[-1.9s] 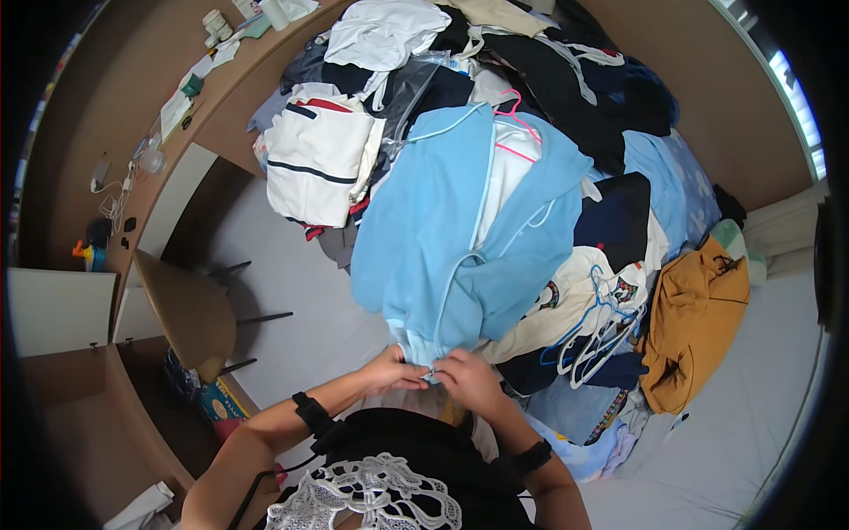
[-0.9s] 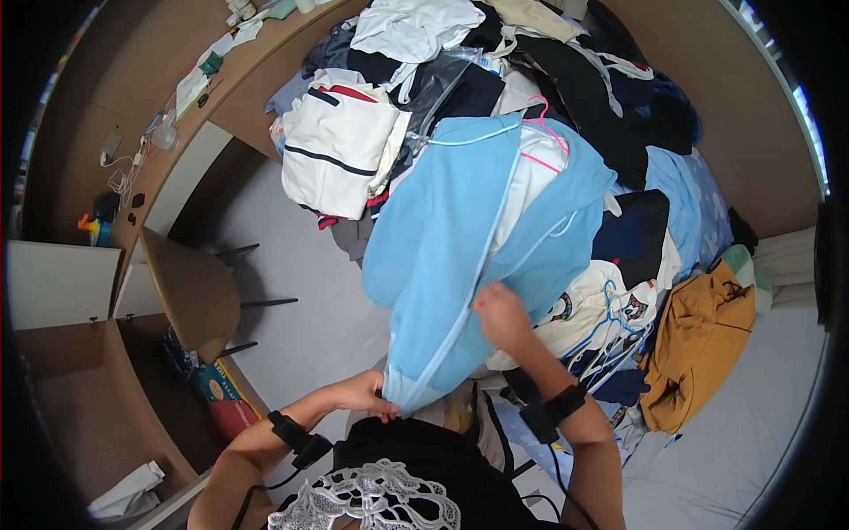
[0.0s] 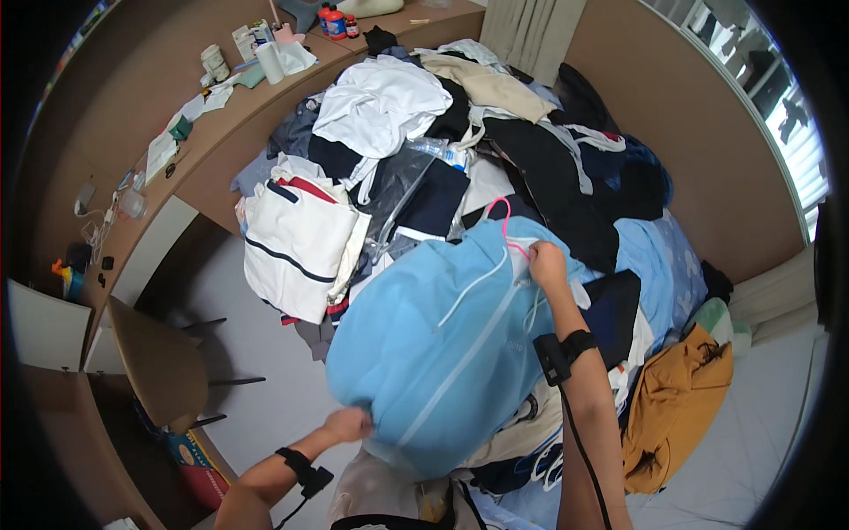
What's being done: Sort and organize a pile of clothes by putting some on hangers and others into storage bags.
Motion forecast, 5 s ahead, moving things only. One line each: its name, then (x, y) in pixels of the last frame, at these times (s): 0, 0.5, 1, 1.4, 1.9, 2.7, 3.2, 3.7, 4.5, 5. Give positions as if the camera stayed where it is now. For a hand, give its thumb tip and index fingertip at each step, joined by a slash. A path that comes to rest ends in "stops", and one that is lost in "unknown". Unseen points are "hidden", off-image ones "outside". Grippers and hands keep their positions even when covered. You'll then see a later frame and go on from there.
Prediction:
light blue zip hoodie: (444, 344) (457, 337) (463, 327) (533, 499) hidden (683, 516) outside (709, 529) hidden (637, 499)
pink plastic hanger: (509, 241) (526, 252) (671, 247) hidden hidden hidden hidden hidden hidden hidden
left hand: (371, 431)/(367, 427) (368, 294)/(370, 286) (252, 297)/(254, 195) (487, 257)/(499, 170) unknown
right hand: (532, 252)/(535, 252) (520, 268)/(522, 265) (641, 261)/(638, 261) (776, 338)/(753, 321) unknown

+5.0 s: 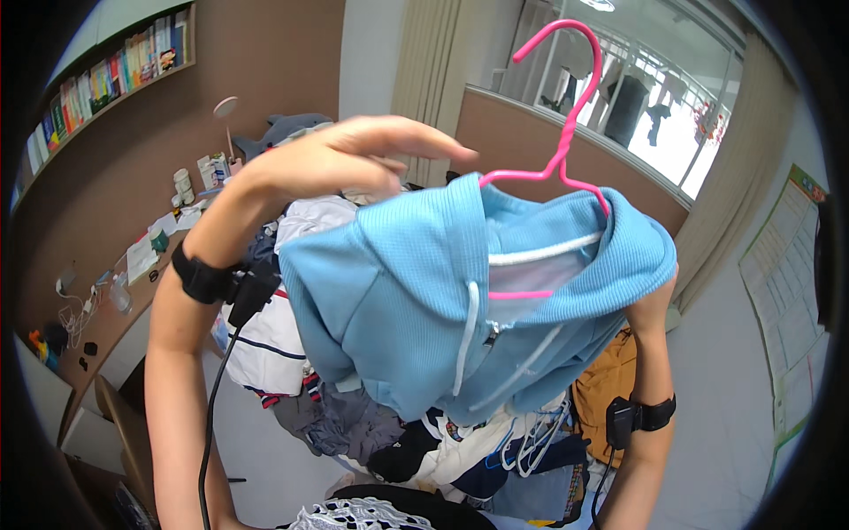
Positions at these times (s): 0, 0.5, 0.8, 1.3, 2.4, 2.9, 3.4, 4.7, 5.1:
light blue zip hoodie: (471, 311) (447, 358) (383, 459) hidden hidden hidden hidden hidden hidden
pink plastic hanger: (556, 172) (575, 158) (429, 176) hidden hidden hidden hidden hidden hidden
left hand: (398, 188)/(458, 165) (253, 291)/(283, 254) (223, 358)/(202, 293) unknown
right hand: (619, 256)/(632, 237) (645, 271)/(643, 256) (600, 288)/(597, 257) outside/(135, 482) unknown

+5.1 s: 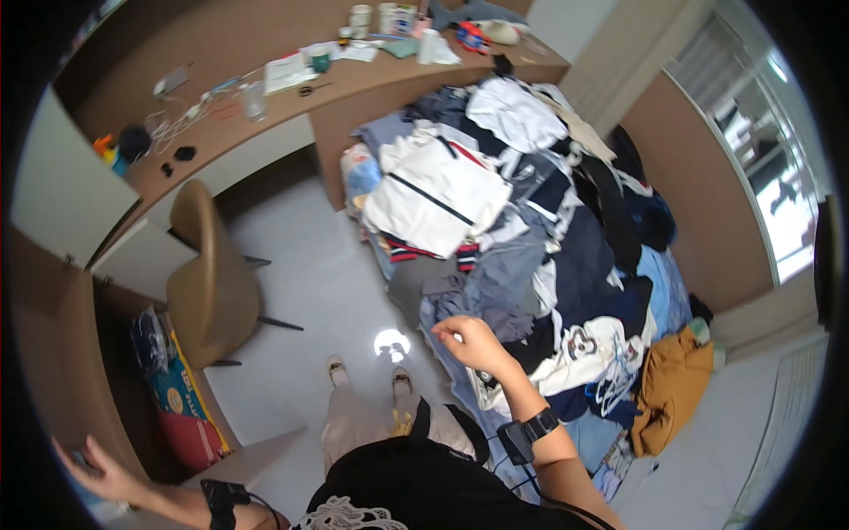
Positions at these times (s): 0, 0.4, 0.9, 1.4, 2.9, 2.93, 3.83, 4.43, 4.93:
navy pants with white stripe: (547, 189) (547, 189) (547, 189) (547, 189) (599, 216) (598, 219) (556, 251) (534, 284) (525, 298)
clear storage bag with blue band: (528, 179) (528, 179) (528, 179) (528, 179) (553, 221) (547, 218) (569, 230) (551, 267) (557, 269)
gray garment: (497, 281) (497, 281) (503, 280) (520, 284) (536, 265) stops
left hand: (82, 415)/(57, 406) (372, 250)/(374, 244) (487, 264)/(484, 249) (517, 335)/(518, 334) (568, 142)/(581, 143) (563, 144)/(578, 146) (546, 249)/(551, 254) (498, 247)/(493, 233) (524, 248)/(514, 259)
right hand: (443, 336)/(436, 331) (520, 370)/(515, 365) (504, 359)/(501, 353) (544, 324)/(534, 324) (615, 240)/(594, 226) (621, 243)/(600, 229) (549, 258)/(564, 245) (561, 323)/(568, 323) (552, 329)/(557, 331)

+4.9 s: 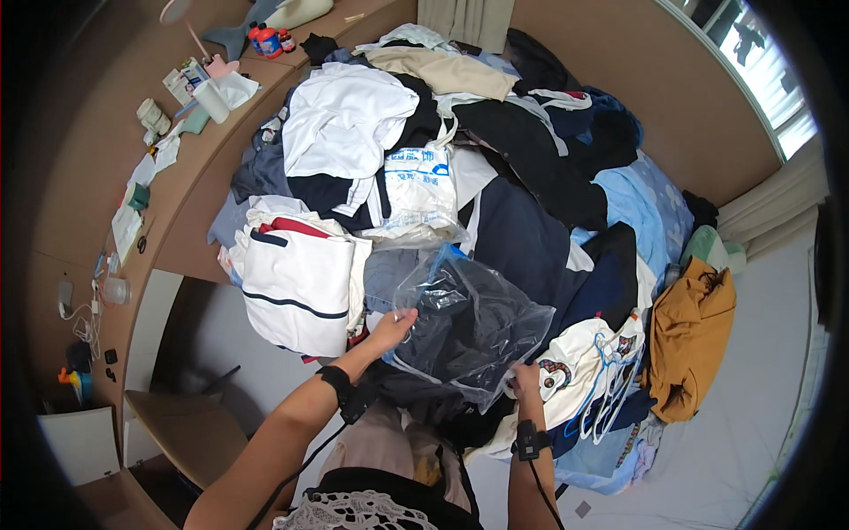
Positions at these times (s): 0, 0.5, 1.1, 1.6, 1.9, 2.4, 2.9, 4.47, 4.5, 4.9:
navy pants with white stripe: (467, 325) (465, 330) (637, 369) (533, 314) (459, 284) (446, 300) (465, 297) (449, 295) (429, 295) (421, 288)
clear storage bag with blue band: (468, 325) (468, 323) (434, 231) (471, 202) stops
left hand: (416, 311)/(415, 320) (418, 304)/(428, 309) (344, 219)/(326, 199) (517, 395)/(505, 316) (445, 357)/(456, 332) (402, 330)/(416, 308) (239, 248)/(253, 209) (302, 252)/(295, 241) (300, 252)/(293, 239) (310, 246)/(301, 221)
right hand: (508, 362)/(517, 355) (493, 366)/(506, 353) (665, 412)/(669, 381) (546, 339)/(533, 344) (473, 344)/(479, 317) (469, 359)/(477, 334) (716, 370)/(718, 353) (554, 374)/(565, 357) (533, 368)/(547, 341) (518, 364)/(546, 353)

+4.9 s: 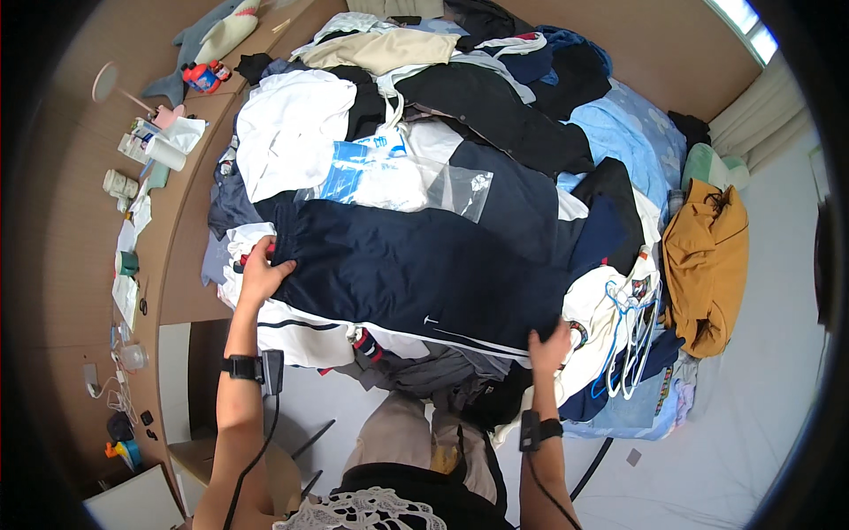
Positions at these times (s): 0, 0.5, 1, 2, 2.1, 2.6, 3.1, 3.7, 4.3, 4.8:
navy pants with white stripe: (418, 276) (487, 286) (515, 289) (552, 292) (551, 286) (499, 290) (481, 293) (458, 295) (450, 288) (515, 254)
clear storage bag with blue band: (405, 185) (405, 185) (405, 185) (412, 226) (442, 236) (413, 256) (427, 257) (385, 257) (382, 226) (499, 228)
left hand: (292, 265)/(279, 242) (541, 342)/(539, 304) (461, 316)/(453, 284) (460, 272)/(455, 265) (473, 287)/(470, 283) (441, 287)/(439, 281) (467, 323)/(468, 309) (457, 272)/(455, 250) (493, 296)/(517, 269) (432, 303)/(455, 283)
right hand: (534, 333)/(562, 317) (562, 324)/(549, 319) (569, 340)/(570, 322) (568, 334)/(572, 325) (555, 334)/(563, 327) (445, 329)/(452, 304) (417, 323)/(402, 301) (471, 275)/(487, 240) (479, 288)/(480, 280) (546, 297)/(518, 284)

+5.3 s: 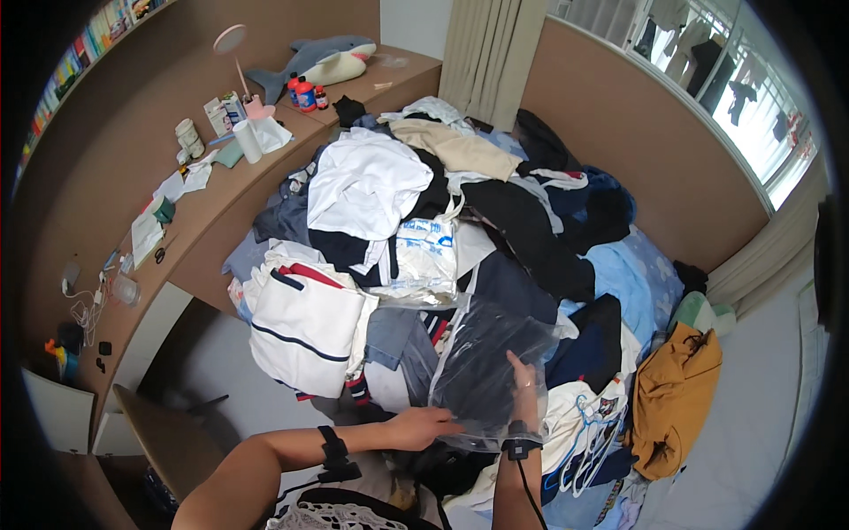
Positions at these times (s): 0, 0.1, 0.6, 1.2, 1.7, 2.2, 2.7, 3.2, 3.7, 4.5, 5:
navy pants with white stripe: (488, 364) (484, 367) (492, 309) (469, 334) (467, 338) (468, 339) (465, 343) (462, 342) (457, 355) stops
clear storage bag with blue band: (491, 371) (489, 375) (497, 322) (461, 342) (458, 344) (459, 344) (454, 348) (453, 346) (447, 363) (451, 360) (454, 361)
left hand: (433, 432)/(463, 428) (429, 429)/(456, 420) (421, 389)/(447, 372) (392, 406)/(396, 398) (384, 405)/(385, 404) (387, 411)/(385, 413) (369, 407)/(364, 409) (408, 381)/(390, 368) (427, 386)/(440, 350) unknown
right hand: (510, 351)/(518, 354) (506, 366)/(512, 368) (532, 337)/(554, 303) (499, 377)/(505, 352) (398, 431)/(395, 430) (398, 416)/(398, 418) (505, 424)/(506, 425) (497, 395)/(500, 397) (482, 395)/(502, 379) (439, 372)/(467, 350) (438, 373)/(468, 352)

